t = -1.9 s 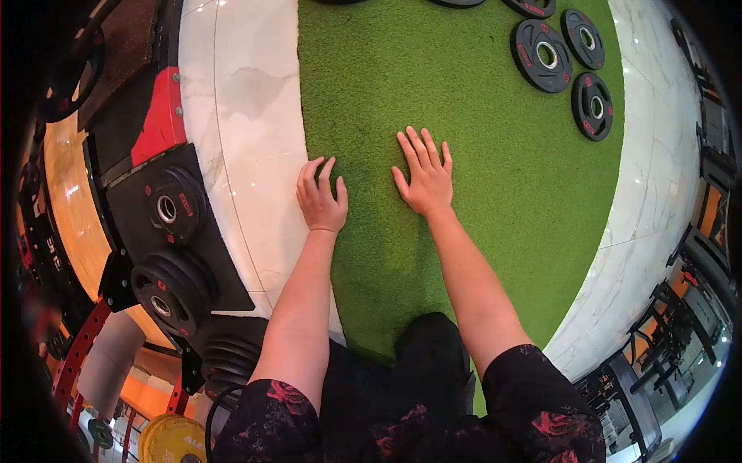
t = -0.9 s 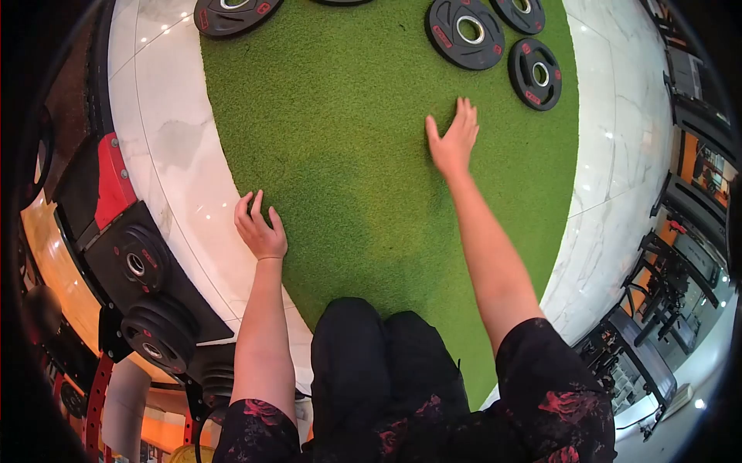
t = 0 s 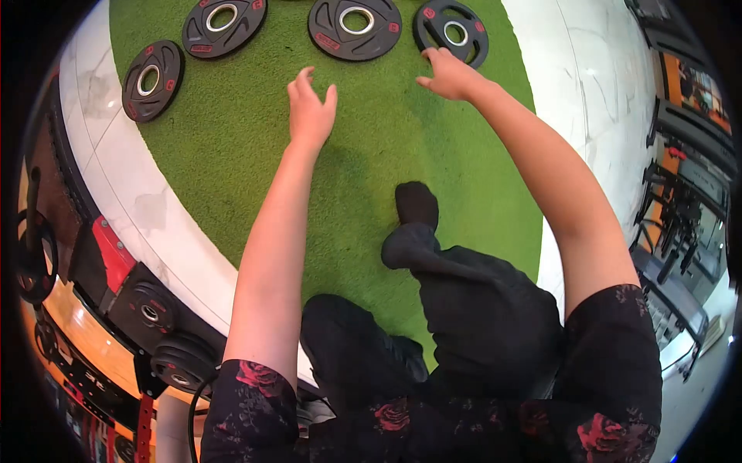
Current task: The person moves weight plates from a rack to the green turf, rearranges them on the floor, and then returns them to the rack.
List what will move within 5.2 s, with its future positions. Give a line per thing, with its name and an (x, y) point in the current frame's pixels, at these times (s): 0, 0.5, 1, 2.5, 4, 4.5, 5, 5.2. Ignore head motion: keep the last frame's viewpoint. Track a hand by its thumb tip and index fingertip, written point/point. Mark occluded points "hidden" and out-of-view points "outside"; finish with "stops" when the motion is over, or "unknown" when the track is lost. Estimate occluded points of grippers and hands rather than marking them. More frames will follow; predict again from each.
black grooved weight plate with red labels: (355, 22) (352, 24) (316, 76) (134, 307) hidden hidden (140, 325) (140, 325)
left hand: (333, 87)/(309, 69) (312, 94)/(279, 88) (323, 97)/(272, 106) (136, 315)/(149, 332) unknown
right hand: (419, 80)/(427, 52) (362, 24)/outside (328, 70)/(336, 35) (130, 308)/(103, 282) unknown

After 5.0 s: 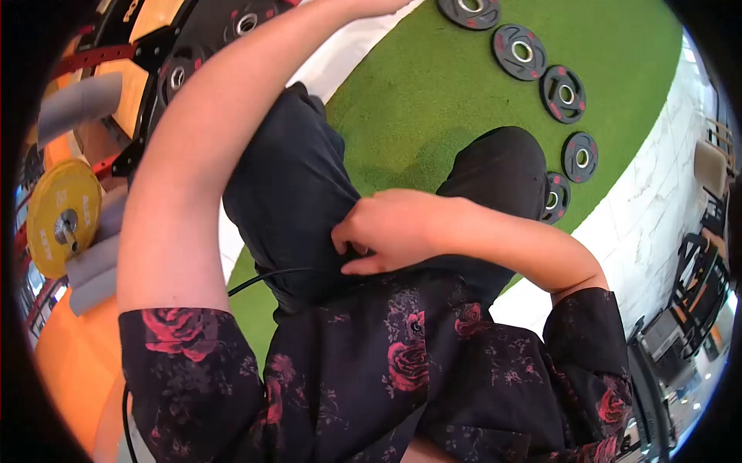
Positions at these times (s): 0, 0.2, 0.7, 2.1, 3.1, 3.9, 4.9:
black grooved weight plate with red labels: (470, 5) (470, 5) (470, 5) (470, 5) (470, 5) (470, 5) (437, 24)

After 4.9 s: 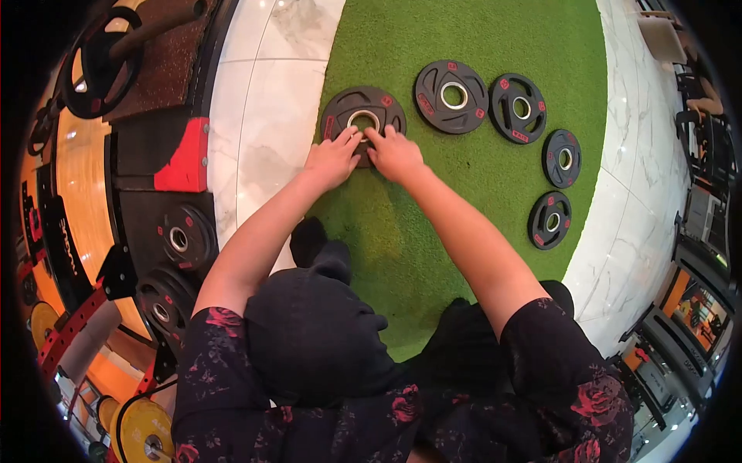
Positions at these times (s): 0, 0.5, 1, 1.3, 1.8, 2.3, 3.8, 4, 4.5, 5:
black grooved weight plate with red labels: (363, 124) (362, 191) (359, 190) (316, 191) (199, 238) (179, 237) stops
black grooved weight plate with red labels: (452, 96) (452, 96) (452, 96) (452, 96) (452, 96) (452, 96) (449, 128) (444, 147) (438, 157) (383, 159)
left hand: (356, 159)/(356, 134) (344, 197)/(316, 174) (350, 191)/(314, 181) (307, 197)/(275, 195) (202, 251)/(204, 253) (187, 253)/(182, 267) (434, 143)/(406, 109) (433, 155)/(402, 121) (430, 158)/(389, 139) (372, 161)/(324, 153)
right hand: (370, 153)/(371, 136) (381, 189)/(408, 163) (366, 195)/(393, 159) (328, 191)/(343, 147) (200, 231)/(183, 203) (173, 231)/(157, 209) (438, 158)/(449, 139) (451, 160)/(475, 144) (446, 163)/(478, 145) (394, 162)/(426, 127)

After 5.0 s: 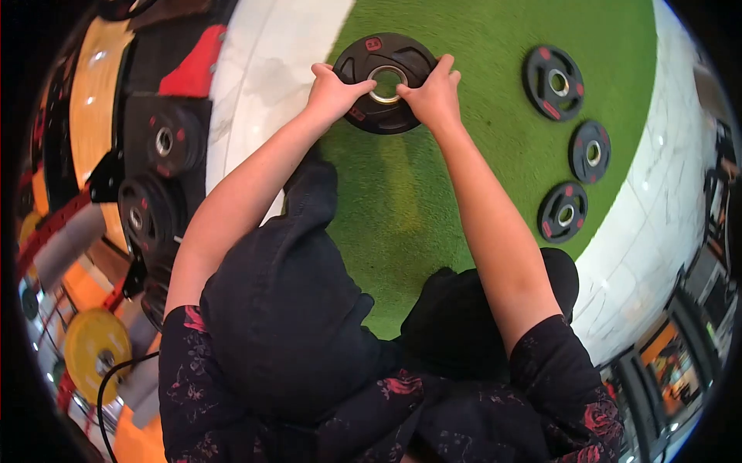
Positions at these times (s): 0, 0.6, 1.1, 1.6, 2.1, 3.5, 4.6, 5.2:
black grooved weight plate with red labels: (386, 84) (164, 140) (157, 145) (158, 145) (158, 145) (158, 145) hidden hidden
black weight plate with three grip slots: (555, 82) (555, 82) (555, 82) (555, 82) (557, 82) (433, 81) (154, 147) (155, 145)
left hand: (373, 83)/(326, 70) (167, 146)/(157, 163) (162, 149)/(147, 172) (273, 12)/(232, 16) (541, 79)/(521, 48) (421, 89)/(341, 66) (151, 148)/(132, 161) (420, 16)/outside
right hand: (398, 89)/(441, 61) (167, 135)/(170, 97) (161, 133)/(160, 105) (300, 23)/outside (537, 91)/(556, 83) (449, 88)/(498, 56) (154, 139)/(159, 94) (498, 62)/(534, 54)

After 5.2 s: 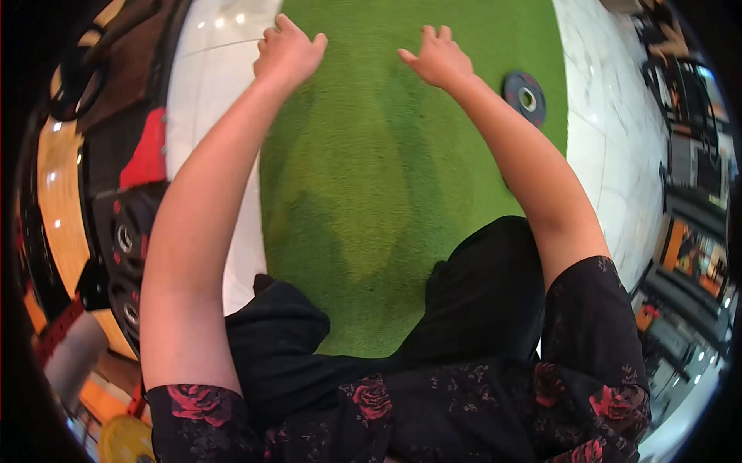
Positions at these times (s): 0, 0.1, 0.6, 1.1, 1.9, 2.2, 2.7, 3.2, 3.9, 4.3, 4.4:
black grooved weight plate with red labels: (526, 100) (526, 100) (526, 100) (526, 100) (526, 100) (526, 100) (526, 100) (544, 95) (570, 90) (541, 119) (534, 126)
black weight plate with three grip slots: (533, 154) (533, 154) (523, 165) (489, 158) (182, 239) (96, 279) (103, 280) (89, 265) stops
left hand: (319, 39)/(278, 23) (391, 50)/(351, 23) (508, 161)/(491, 134) (478, 158)/(455, 127) unknown
right hand: (400, 53)/(429, 33) (469, 72)/(494, 59) (526, 168)/(546, 164) (485, 161)/(510, 152) unknown

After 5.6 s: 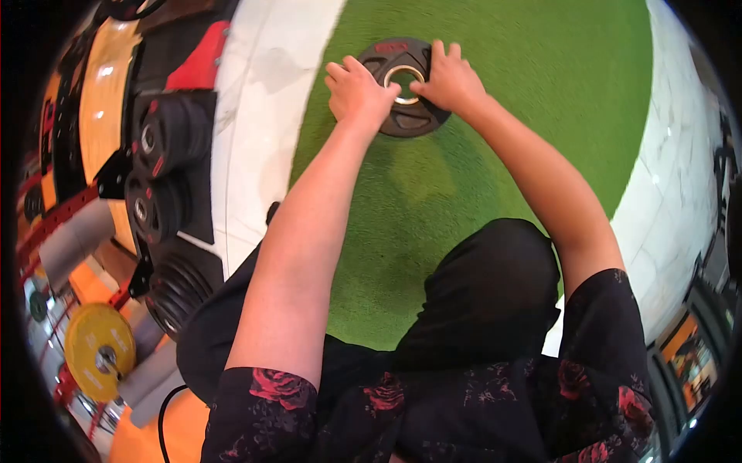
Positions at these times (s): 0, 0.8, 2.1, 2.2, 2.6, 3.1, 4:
black grooved weight plate with red labels: (403, 86) (185, 129) (177, 133) stops
left hand: (394, 88)/(352, 66) (177, 136)/(149, 143) (450, 275)/(398, 212) (487, 356)/(432, 292) unknown
right hand: (413, 86)/(439, 50) (182, 129)/(180, 84) (579, 298)/(599, 260) (610, 339)/(632, 301) (655, 434)/(676, 406) outside outside

